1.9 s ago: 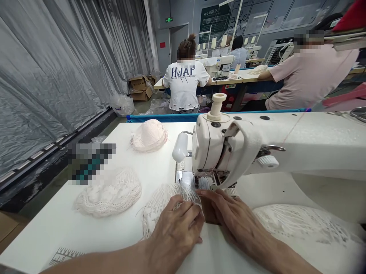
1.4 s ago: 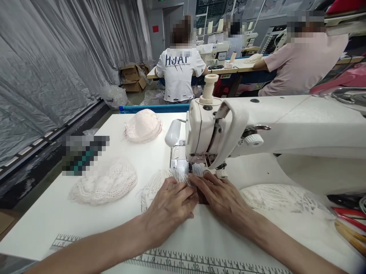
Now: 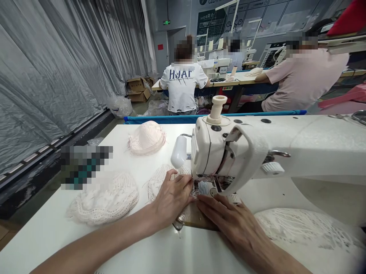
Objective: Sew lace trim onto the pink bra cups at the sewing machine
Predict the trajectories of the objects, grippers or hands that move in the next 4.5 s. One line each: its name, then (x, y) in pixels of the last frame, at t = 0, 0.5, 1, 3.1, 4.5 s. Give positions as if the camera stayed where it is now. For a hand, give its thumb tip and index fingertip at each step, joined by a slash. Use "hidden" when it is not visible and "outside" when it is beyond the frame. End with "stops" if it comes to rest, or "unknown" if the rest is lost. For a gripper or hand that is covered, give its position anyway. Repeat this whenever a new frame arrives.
white lace cup piece: (169, 183) (170, 182) (171, 183) (103, 197) (103, 197)
white lace cup piece: (306, 234) (306, 234) (306, 234) hidden outside
left hand: (194, 191)/(192, 192) (191, 201)/(197, 204) (194, 202)/(201, 200) unknown
right hand: (219, 210)/(198, 205) (218, 215)/(198, 207) (216, 220)/(200, 214) (310, 252)/(302, 231) outside/(190, 227)

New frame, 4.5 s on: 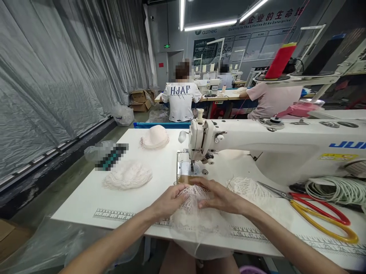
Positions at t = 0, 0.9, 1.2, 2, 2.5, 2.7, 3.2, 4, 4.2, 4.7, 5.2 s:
white lace cup piece: (197, 217) (201, 224) (200, 213) (194, 191) (194, 180) (195, 177) (195, 175) stops
left hand: (194, 193)/(198, 189) (198, 196)/(190, 203) (196, 191)/(188, 197) (188, 174)/(190, 173) (190, 175)/(191, 177) (190, 167)/(190, 169) (193, 183)/(193, 184) (187, 179)/(191, 184) (188, 180)/(191, 186) (189, 182)/(189, 189) (189, 183)/(194, 185)
right hand: (199, 205)/(190, 181) (203, 199)/(206, 197) (205, 187)/(211, 197) (196, 189)/(195, 185) (198, 179)/(198, 172) (200, 172)/(198, 169) (195, 195)/(197, 181) (203, 181)/(196, 185) (203, 183)/(197, 186) (202, 186)/(196, 190) (202, 188)/(197, 193)

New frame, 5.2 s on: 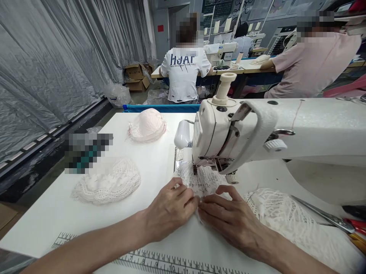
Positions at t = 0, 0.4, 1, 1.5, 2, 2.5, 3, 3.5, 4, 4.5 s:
white lace cup piece: (200, 184) (199, 180) (193, 165) (191, 165) (192, 166) (192, 164) (187, 165) (168, 202) (169, 215) (169, 210)
left hand: (189, 199)/(196, 200) (191, 202)/(196, 202) (190, 181)/(197, 178) (191, 186)/(198, 183) (188, 185)/(192, 188) (184, 179)/(191, 181) (183, 171)/(184, 179) (175, 238)/(171, 240) (191, 187)/(198, 182) (184, 176)/(185, 182)
right hand: (208, 212)/(200, 217) (203, 218)/(201, 215) (201, 207)/(199, 177) (202, 212)/(200, 187) (204, 204)/(203, 193) (208, 194)/(203, 184) (203, 197)/(203, 177) (212, 210)/(200, 210) (218, 210)/(205, 211) (208, 198)/(197, 198)

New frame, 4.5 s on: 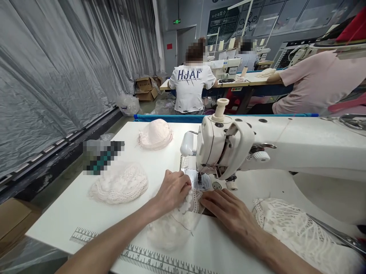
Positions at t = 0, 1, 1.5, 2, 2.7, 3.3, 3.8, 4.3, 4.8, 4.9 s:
white lace cup piece: (174, 215) (178, 205) (175, 171) (174, 170) (177, 171) (174, 166) (169, 167) outside hidden outside
left hand: (189, 183)/(189, 189) (188, 192)/(194, 197) (190, 175)/(191, 183) (191, 179)/(198, 182) (195, 192)/(200, 194) (192, 186)/(202, 182) (159, 179)/(162, 184) outside unknown
right hand: (211, 205)/(201, 204) (210, 205)/(202, 206) (202, 210)/(202, 196) (204, 211)/(202, 194) (208, 208)/(201, 197) (208, 206)/(204, 197) (202, 211)/(196, 198) outside unknown

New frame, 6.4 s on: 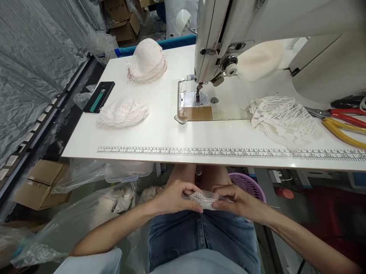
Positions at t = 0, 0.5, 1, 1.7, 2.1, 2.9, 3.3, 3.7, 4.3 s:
white lace cup piece: (205, 200) (199, 200) (202, 200) (201, 203) (196, 204) (193, 200) (192, 198) (193, 197) (188, 199)
left hand: (207, 211)/(205, 200) (199, 202)/(197, 201) (198, 202)/(196, 199) (204, 213)/(199, 210) (198, 209)/(194, 209) (195, 208)/(191, 205) (190, 209)/(188, 204) (186, 203)/(186, 199) (191, 215)/(188, 204)
right hand: (212, 205)/(215, 211) (209, 204)/(212, 208) (211, 194)/(219, 206) (205, 211)/(210, 212) (206, 214)/(205, 214) (198, 208)/(200, 210) (197, 204)/(200, 206) (201, 202)/(205, 205) (193, 206)/(198, 208)

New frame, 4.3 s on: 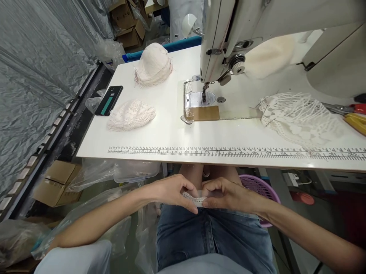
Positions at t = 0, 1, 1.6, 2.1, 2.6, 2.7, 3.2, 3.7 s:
white lace cup piece: (196, 199) (239, 143) (237, 134) (230, 133) (222, 132) (223, 132) (224, 135) (229, 133)
left hand: (200, 215)/(197, 204) (221, 156)/(216, 152) (208, 132)/(212, 135) (196, 128)/(212, 134) (190, 129)/(212, 133) stops
right hand: (202, 206)/(207, 209) (260, 143)/(266, 150) (222, 109)/(215, 111) (222, 110)/(212, 116) (220, 117)/(212, 122) (219, 120)/(210, 125) (216, 117)/(212, 124) (208, 109)/(208, 116)

